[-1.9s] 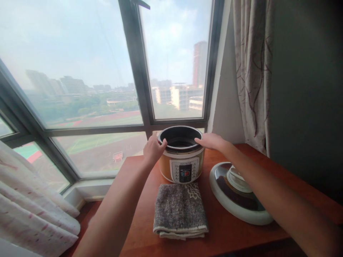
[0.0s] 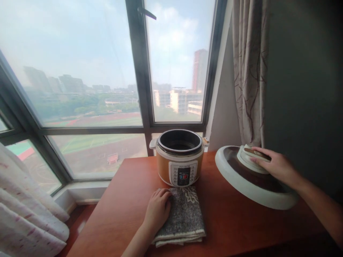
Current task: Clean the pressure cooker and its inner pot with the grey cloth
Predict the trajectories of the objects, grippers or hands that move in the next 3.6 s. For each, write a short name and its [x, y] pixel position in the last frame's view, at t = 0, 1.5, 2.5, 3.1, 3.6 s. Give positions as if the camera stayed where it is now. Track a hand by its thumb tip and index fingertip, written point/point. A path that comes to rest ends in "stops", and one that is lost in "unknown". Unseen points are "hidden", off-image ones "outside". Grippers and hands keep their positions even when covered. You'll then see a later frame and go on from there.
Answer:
left hand: [167, 202]/[173, 198] [167, 201]/[173, 198] [167, 199]/[173, 197] [167, 200]/[173, 197] [160, 184]/[163, 180]

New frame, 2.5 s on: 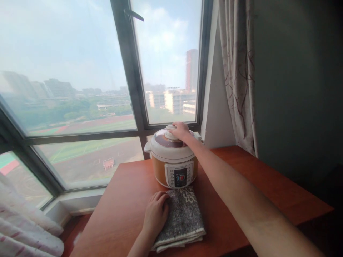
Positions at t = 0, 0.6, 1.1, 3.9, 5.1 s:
white and brown cooker lid: [173, 141] [173, 141] [174, 141] [231, 143] [231, 143]
gold and white pressure cooker: [175, 166] [175, 166] [175, 166] [232, 170] [231, 170]
left hand: [165, 203]/[171, 200] [165, 203]/[171, 200] [157, 188]/[160, 183] [226, 164]/[207, 151] [189, 212]/[191, 191]
right hand: [169, 131]/[172, 125] [170, 132]/[171, 126] [193, 133]/[193, 128] [259, 148]/[250, 154] [184, 196]/[179, 196]

